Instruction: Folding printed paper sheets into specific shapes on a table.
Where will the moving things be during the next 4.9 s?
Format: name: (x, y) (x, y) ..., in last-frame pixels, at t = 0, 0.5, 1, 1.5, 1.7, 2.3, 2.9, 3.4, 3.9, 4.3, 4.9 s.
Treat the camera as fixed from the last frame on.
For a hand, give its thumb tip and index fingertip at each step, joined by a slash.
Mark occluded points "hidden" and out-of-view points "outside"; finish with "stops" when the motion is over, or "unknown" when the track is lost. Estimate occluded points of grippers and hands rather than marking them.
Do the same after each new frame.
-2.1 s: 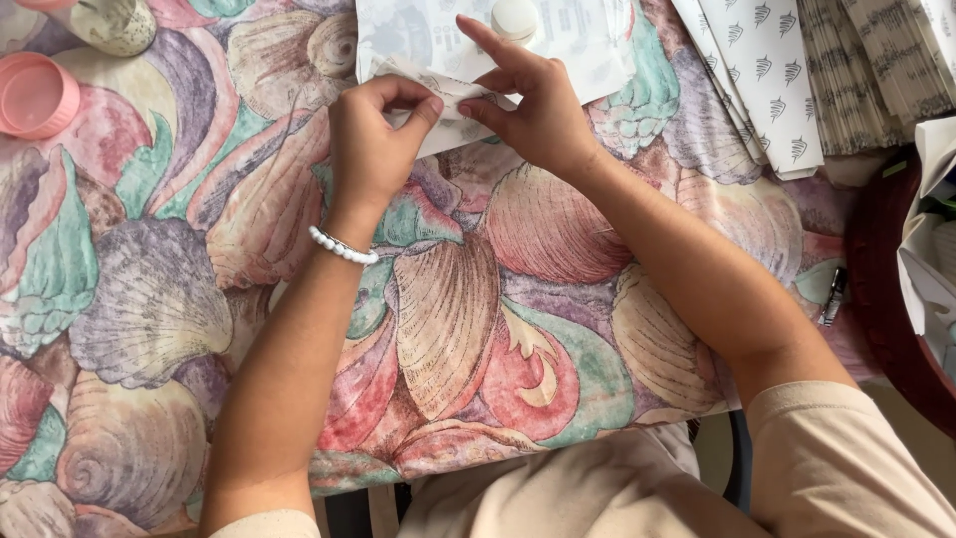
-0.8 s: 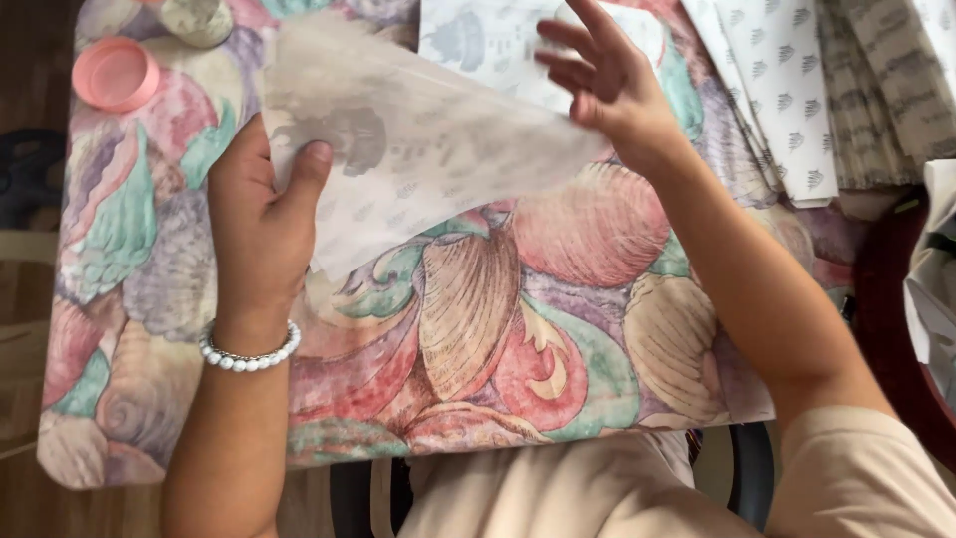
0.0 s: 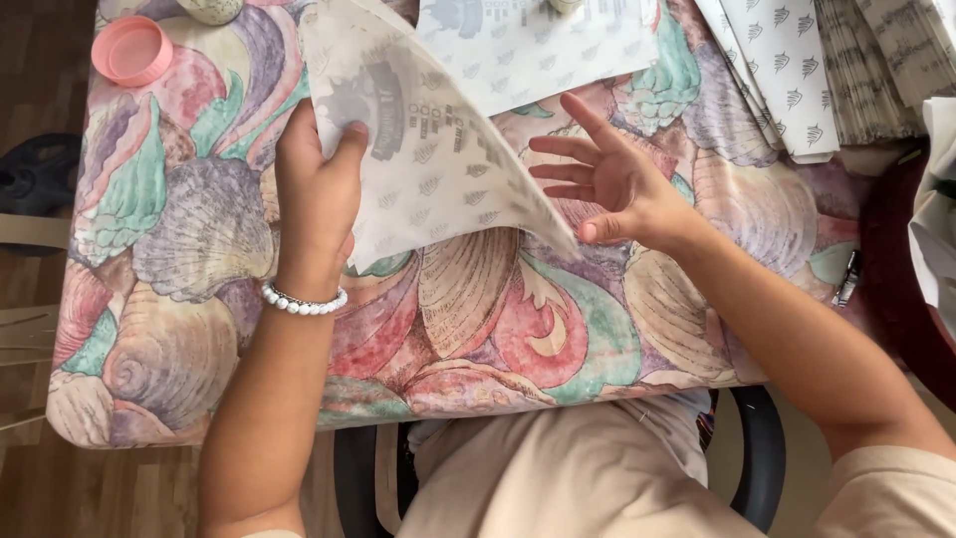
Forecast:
white leaf-printed paper sheet: (426, 149) (479, 119) (500, 116) (494, 122) (496, 122) (491, 123) (478, 140) (485, 154) (480, 126) (469, 125) (563, 275)
left hand: (359, 124)/(359, 97) (384, 104)/(384, 83) (395, 122)/(379, 96) (393, 125)/(387, 114) (394, 125)/(386, 134) (394, 131)/(387, 163) (383, 122)/(384, 122) (368, 132)/(379, 124) (367, 124)/(368, 151) (365, 128)/(369, 144) (401, 257)/(404, 225)
right hand: (595, 235)/(563, 101) (593, 148)/(598, 120) (608, 140)/(636, 79) (600, 151)/(639, 80) (600, 146)/(634, 84) (539, 79)/(545, 44) (549, 142)/(561, 48) (583, 143)/(591, 99) (585, 104)/(614, 47) (531, 71)/(527, 63) (585, 169)/(580, 175)

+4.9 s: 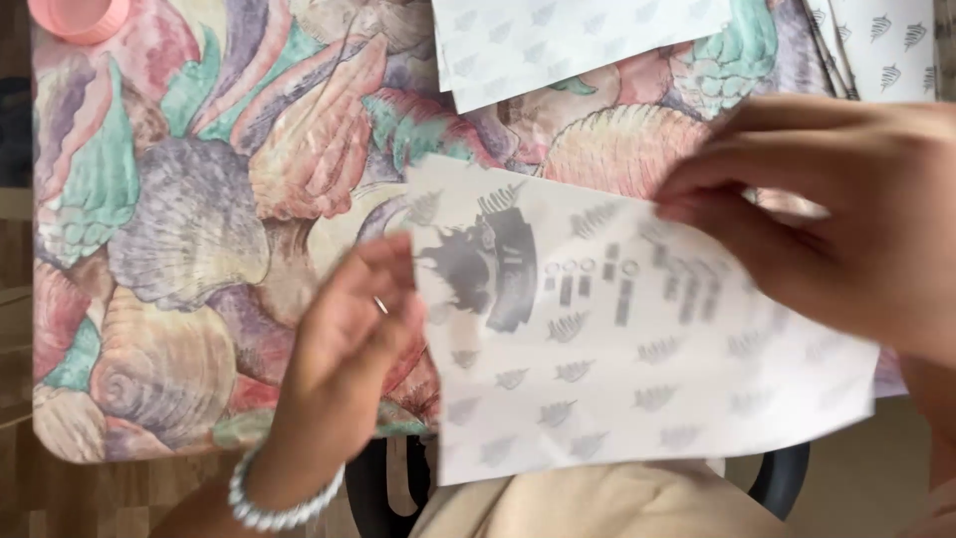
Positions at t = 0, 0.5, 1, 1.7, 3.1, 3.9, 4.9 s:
white leaf-printed paper sheet: (627, 329) (586, 269) (580, 268) (581, 269) (594, 271) (605, 265) (598, 270)
left hand: (425, 300)/(425, 252) (488, 177)/(495, 173) (484, 172)/(491, 169) (489, 179)/(492, 183) (544, 242)/(548, 179) (549, 244)/(561, 169) (545, 245)/(564, 176)
right hand: (666, 197)/(657, 201) (592, 167)/(588, 164) (607, 178)/(608, 187) (594, 193)/(585, 189) (664, 172)/(622, 179) (708, 169)/(675, 165) (682, 203)/(671, 186)

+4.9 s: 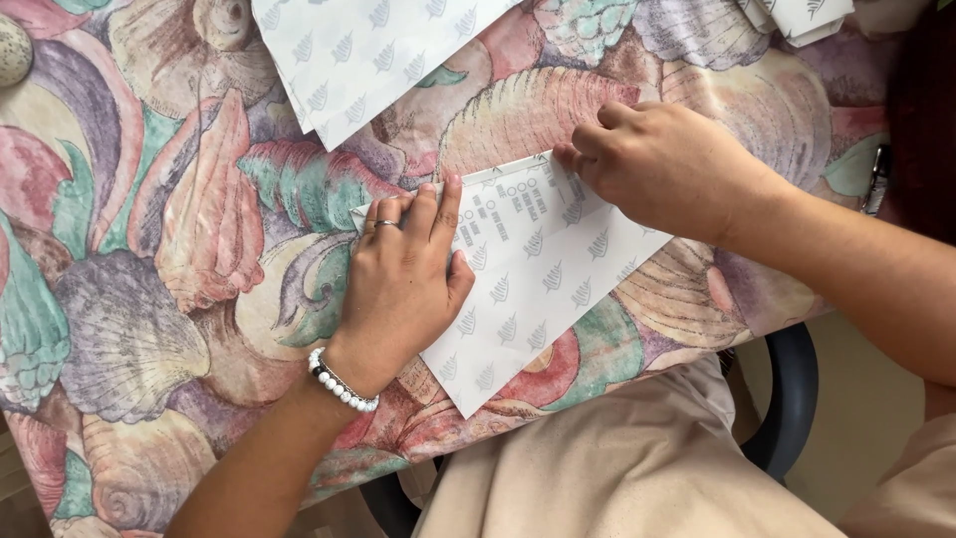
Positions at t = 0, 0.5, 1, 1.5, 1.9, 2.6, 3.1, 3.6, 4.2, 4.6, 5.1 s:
white leaf-printed paper sheet: (520, 262) (519, 264) (522, 267) (526, 259) (526, 262) (527, 256) (509, 266) (506, 261) (481, 278) (477, 272) (504, 268)
left hand: (458, 254)/(452, 180) (468, 248)/(460, 176) (491, 233)/(486, 169) (512, 233)/(502, 157) (521, 232)/(514, 161) (520, 226)/(515, 164) (449, 247)/(438, 186) (457, 244)/(445, 182) (425, 255)/(407, 188) (431, 261)/(415, 195) (525, 212)/(518, 152)
right hand: (586, 166)/(572, 150) (595, 165)/(521, 153) (589, 166)/(532, 144) (596, 157)/(607, 169) (601, 156)/(586, 157) (640, 158)/(591, 121) (495, 219)/(477, 136) (528, 195)/(561, 132) (485, 234)/(492, 144) (490, 257)/(493, 167) (703, 246)/(709, 152)

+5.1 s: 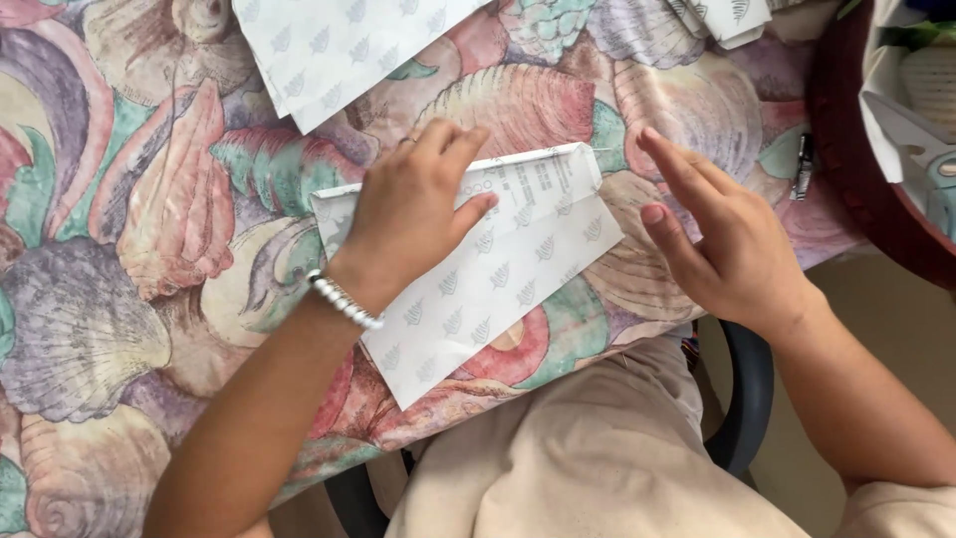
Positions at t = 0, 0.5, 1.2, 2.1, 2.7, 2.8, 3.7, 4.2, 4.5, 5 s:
white leaf-printed paper sheet: (471, 254) (546, 110) (419, 84) (520, 175) (544, 190) (542, 183) (535, 195) (537, 192) stops
left hand: (489, 201)/(480, 143) (473, 106)/(454, 116) (320, 207)/(293, 127) (388, 211)/(392, 198) (447, 286)/(440, 264) (449, 286)/(440, 264) (430, 290)/(439, 265) (434, 284)/(441, 263) (417, 292)/(447, 261) (439, 276)/(456, 264)
right hand: (647, 214)/(646, 133) (632, 153)/outside (544, 98)/(500, 23) (496, 266)/(491, 265) (500, 294)/(500, 277) (500, 295)/(501, 278) (571, 239)/(550, 225) (607, 217)/(589, 207) (574, 242)/(557, 227) (599, 220)/(582, 215)

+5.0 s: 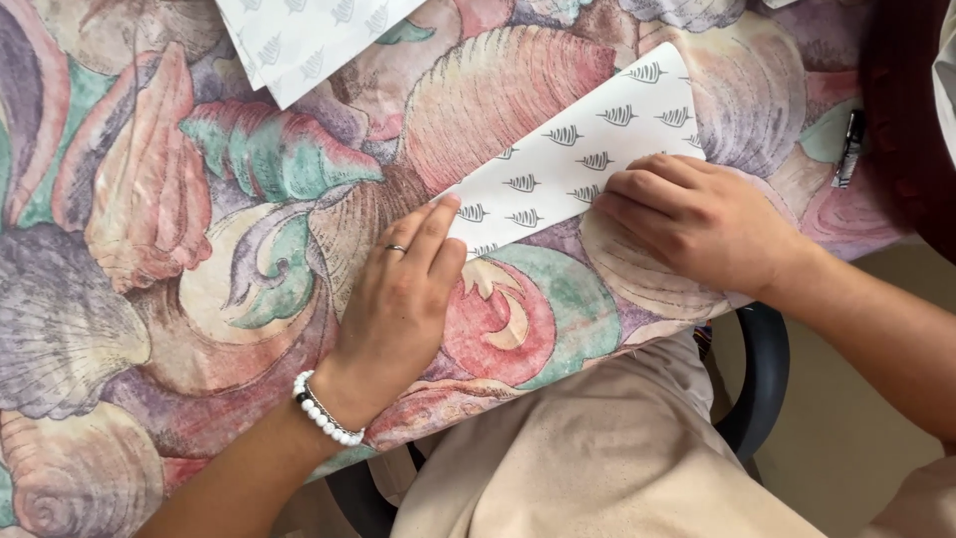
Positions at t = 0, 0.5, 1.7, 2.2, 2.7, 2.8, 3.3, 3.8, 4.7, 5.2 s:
white leaf-printed paper sheet: (556, 167) (554, 166) (574, 153) (553, 170) (549, 169) (550, 165) (551, 165) (550, 167) (550, 169) (541, 170)
left hand: (440, 264)/(459, 251) (431, 264)/(450, 255) (442, 262)/(448, 258) (425, 266)/(459, 244) (443, 277)/(518, 233) (437, 277)/(517, 234) (423, 279)/(510, 236) (433, 268)/(514, 227) (465, 264)/(520, 224) (447, 269)/(539, 218)
right hand: (619, 203)/(601, 197) (629, 200)/(614, 188) (489, 221)/(460, 167) (615, 102)/(616, 77) (592, 218)/(572, 212) (622, 203)/(604, 194) (653, 190)/(633, 184) (650, 197)/(627, 187) (619, 82)/(629, 59) (624, 200)/(607, 191)

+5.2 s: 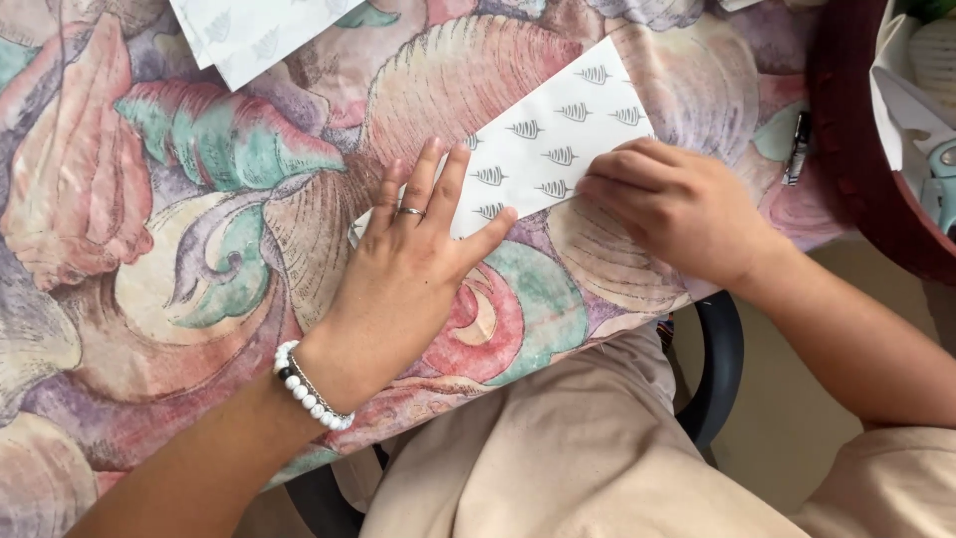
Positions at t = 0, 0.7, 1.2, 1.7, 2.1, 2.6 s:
left hand: (419, 262)/(513, 210) (466, 228)/(496, 163) (474, 229)/(493, 160) (478, 230)/(523, 180) (464, 233)/(526, 200) (474, 234)/(527, 192)
right hand: (596, 193)/(579, 184) (606, 191)/(598, 176) (513, 171)/(496, 126) (589, 138)/(609, 103) (623, 179)/(612, 171) (502, 175)/(484, 123)

